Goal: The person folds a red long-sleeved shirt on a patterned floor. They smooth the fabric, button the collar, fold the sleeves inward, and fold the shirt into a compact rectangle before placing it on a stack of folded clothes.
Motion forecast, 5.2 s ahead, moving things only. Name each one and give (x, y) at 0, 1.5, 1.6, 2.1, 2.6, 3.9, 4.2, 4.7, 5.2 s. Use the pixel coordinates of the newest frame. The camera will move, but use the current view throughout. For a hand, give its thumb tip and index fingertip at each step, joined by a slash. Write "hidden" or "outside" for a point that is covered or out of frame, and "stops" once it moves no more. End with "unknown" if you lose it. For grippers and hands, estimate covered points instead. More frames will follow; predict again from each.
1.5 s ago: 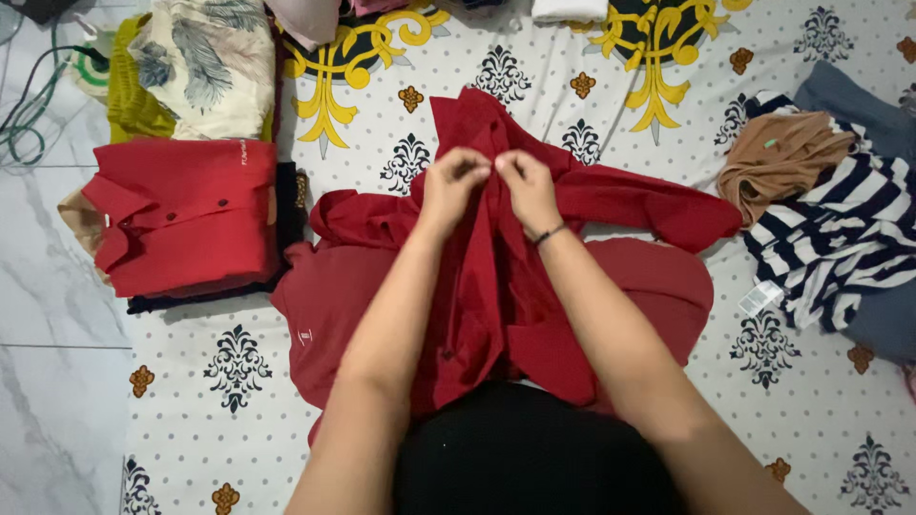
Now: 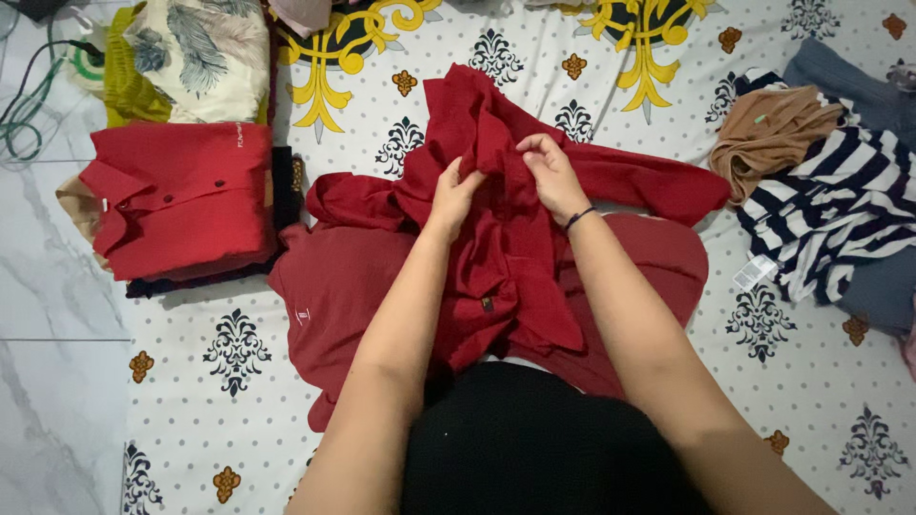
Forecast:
red long-sleeved shirt: (501, 229) (489, 225) (490, 224) (489, 223) (494, 228) (497, 229) (493, 225) (497, 209) (489, 212)
left hand: (481, 172)/(482, 159) (476, 199)/(472, 200) (471, 196)/(471, 196) (474, 192)/(470, 189) (489, 194)/(484, 189) (491, 195)/(486, 189) (480, 183)/(480, 173) (443, 184)/(432, 164) (479, 192)/(463, 182)
right hand: (525, 157)/(519, 151) (486, 200)/(484, 189) (489, 198)/(489, 188) (494, 192)/(497, 186) (500, 193)/(503, 188) (498, 190)/(501, 192) (501, 172)/(502, 172) (527, 97)/(533, 85) (492, 185)/(488, 175)

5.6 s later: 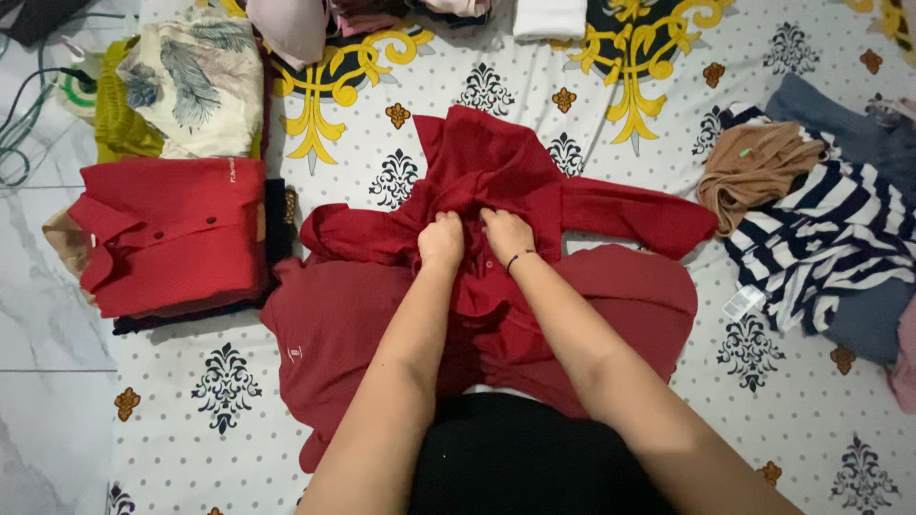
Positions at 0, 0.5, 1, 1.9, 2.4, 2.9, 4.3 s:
red long-sleeved shirt: (479, 236) (475, 242) (487, 256) (489, 259) (489, 257) (492, 254) (488, 245)
left hand: (451, 223)/(449, 221) (454, 218)/(447, 218) (478, 236)/(476, 229) (480, 236)/(478, 233) (480, 230)/(480, 219) (481, 216)/(475, 207) (458, 237)/(452, 235)
right hand: (485, 227)/(485, 220) (488, 220)/(489, 215) (491, 234)/(493, 227) (490, 232)/(488, 228) (493, 221)/(498, 225) (488, 195)/(495, 188) (489, 234)/(493, 224)

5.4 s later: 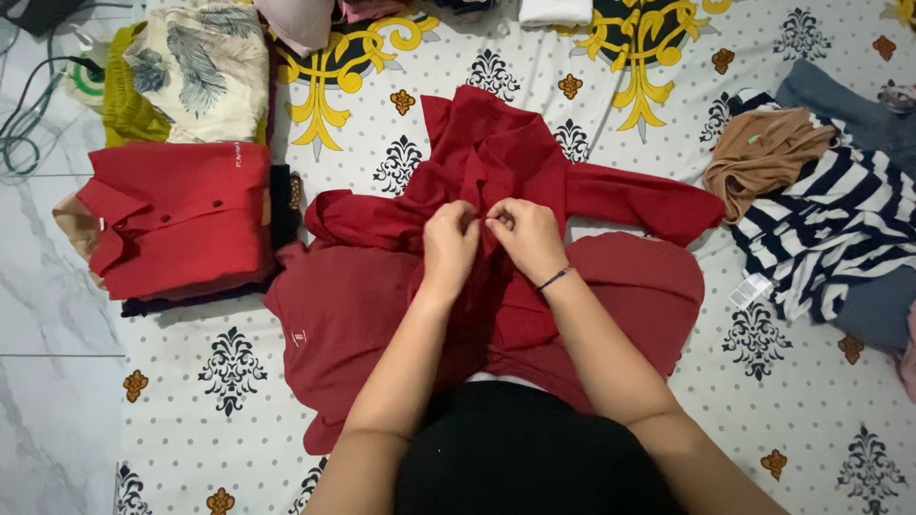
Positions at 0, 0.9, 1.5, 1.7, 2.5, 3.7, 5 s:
red long-sleeved shirt: (487, 236) (491, 237) (490, 219) (489, 214) (493, 222) (482, 125) (464, 143)
left hand: (477, 221)/(474, 212) (476, 218)/(475, 214) (487, 231)/(485, 226) (488, 235)/(486, 225) (433, 207)/(425, 184) (207, 187)/(221, 141) (273, 197)/(283, 180)
right hand: (490, 221)/(495, 213) (489, 215)/(489, 212) (496, 223)/(499, 225) (495, 227)/(502, 228) (567, 156)/(588, 151) (680, 157)/(689, 140) (625, 145)/(628, 144)

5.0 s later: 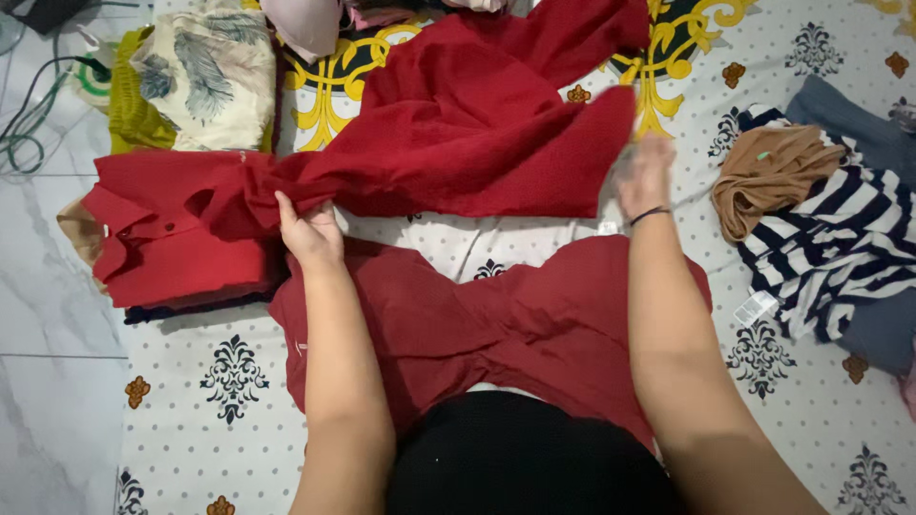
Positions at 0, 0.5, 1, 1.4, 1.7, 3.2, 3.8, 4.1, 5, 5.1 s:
red long-sleeved shirt: (472, 143) (465, 139) (504, 130) (479, 149) (281, 3) (499, 163) (490, 160) (493, 152) (507, 184) (504, 188)
left hand: (277, 196)/(287, 178) (300, 184)/(315, 187) outside outside (61, 173)/(96, 148) (364, 183)/(368, 179) (385, 178)/(374, 174) (336, 182)/(339, 175) (422, 232)/(391, 225) (445, 159)/(413, 139)
right hand: (638, 148)/(641, 147) (574, 195)/(587, 184) outside (785, 11)/outside outside (642, 190)/(646, 185) (604, 171)/(625, 165) (691, 159)/(689, 154) (605, 248)/(603, 228) (584, 194)/(589, 170)

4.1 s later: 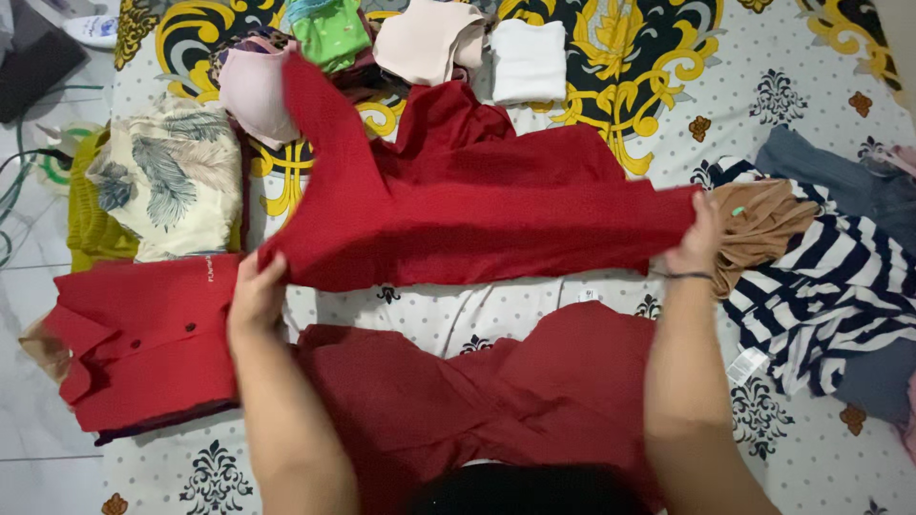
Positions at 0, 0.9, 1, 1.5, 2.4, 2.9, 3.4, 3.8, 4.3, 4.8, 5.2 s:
red long-sleeved shirt: (465, 215) (483, 250) (480, 256) (492, 266) (494, 246) (495, 245) (489, 232) (492, 238) (491, 241) (489, 226) (493, 212)
left hand: (296, 261)/(300, 247) (395, 312)/(361, 303) (412, 232)/(376, 210) (422, 189)/(386, 169) (349, 150)/(335, 150) (363, 275)/(340, 237) (271, 362)/(232, 340) (402, 178)/(377, 173) (374, 136)/(367, 119) (463, 249)/(448, 216) (392, 295)/(359, 261)
right hand: (680, 203)/(677, 196) (593, 304)/(590, 279) (567, 247)/(572, 218) (605, 184)/(621, 178) (674, 134)/(681, 143) (516, 284)/(513, 251) (528, 327)/(528, 306) (613, 171)/(611, 144) (617, 146)/(619, 137) (487, 239)/(488, 201) (622, 246)/(658, 213)

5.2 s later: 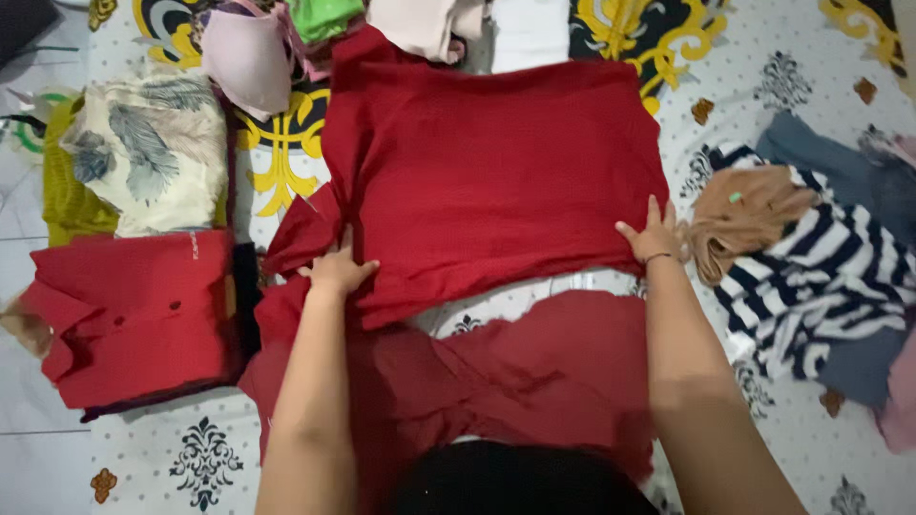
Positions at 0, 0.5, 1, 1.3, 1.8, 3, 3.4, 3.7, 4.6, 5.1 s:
red long-sleeved shirt: (487, 186) (492, 192) (483, 232) (481, 201) (490, 219) (475, 208) (472, 200) (470, 207) (467, 177) (485, 207)
left hand: (380, 266)/(346, 230) (327, 343)/(302, 319) (404, 403)/(379, 351) (483, 355)/(478, 329) (449, 351)/(454, 338) (233, 199)/(205, 183) (437, 330)/(447, 291) (399, 315)/(401, 316) (273, 232)/(276, 231) (306, 318)/(301, 306)
right hand: (612, 227)/(649, 195) (661, 237)/(688, 233) (680, 211)/(681, 201) (637, 234)/(651, 230) (696, 279)/(701, 270) (665, 279)/(664, 271) (660, 268)/(660, 261) (662, 262)/(663, 256) (714, 203)/(709, 201) (686, 263)/(695, 258)

